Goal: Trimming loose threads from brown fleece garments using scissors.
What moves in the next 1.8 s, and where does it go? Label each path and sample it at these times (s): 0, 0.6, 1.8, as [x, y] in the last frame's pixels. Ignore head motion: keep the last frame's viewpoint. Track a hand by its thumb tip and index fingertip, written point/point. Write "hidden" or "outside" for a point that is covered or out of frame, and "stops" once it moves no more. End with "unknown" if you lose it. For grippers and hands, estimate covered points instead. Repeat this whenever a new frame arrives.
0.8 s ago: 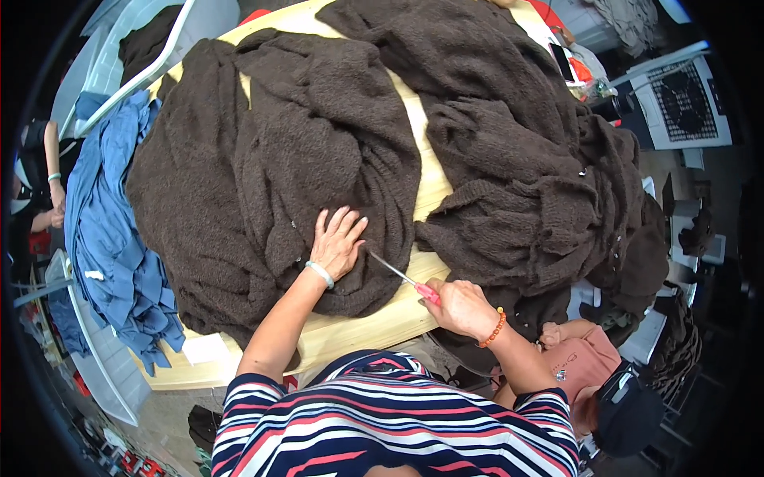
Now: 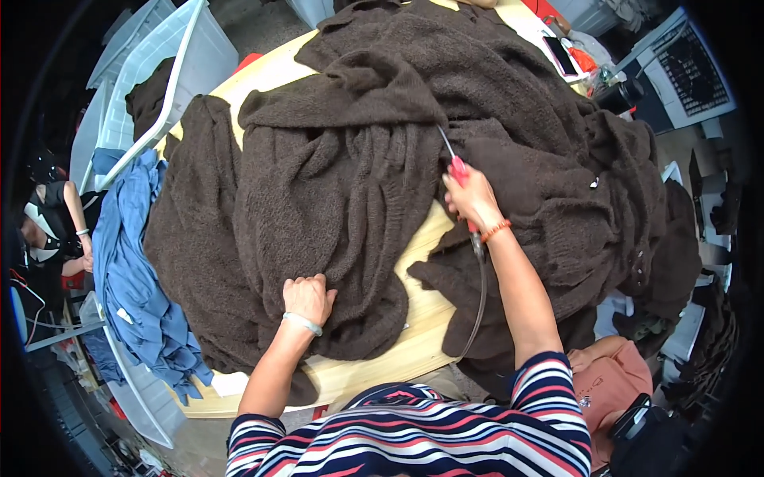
pink-handled tool with metal tip and hose: [458, 168] [460, 219] [377, 242]
left hand: [335, 289]/[322, 285] [375, 203]/[370, 202] [353, 275]/[349, 278]
right hand: [444, 176]/[448, 171] [458, 232]/[458, 217] [380, 258]/[387, 247]

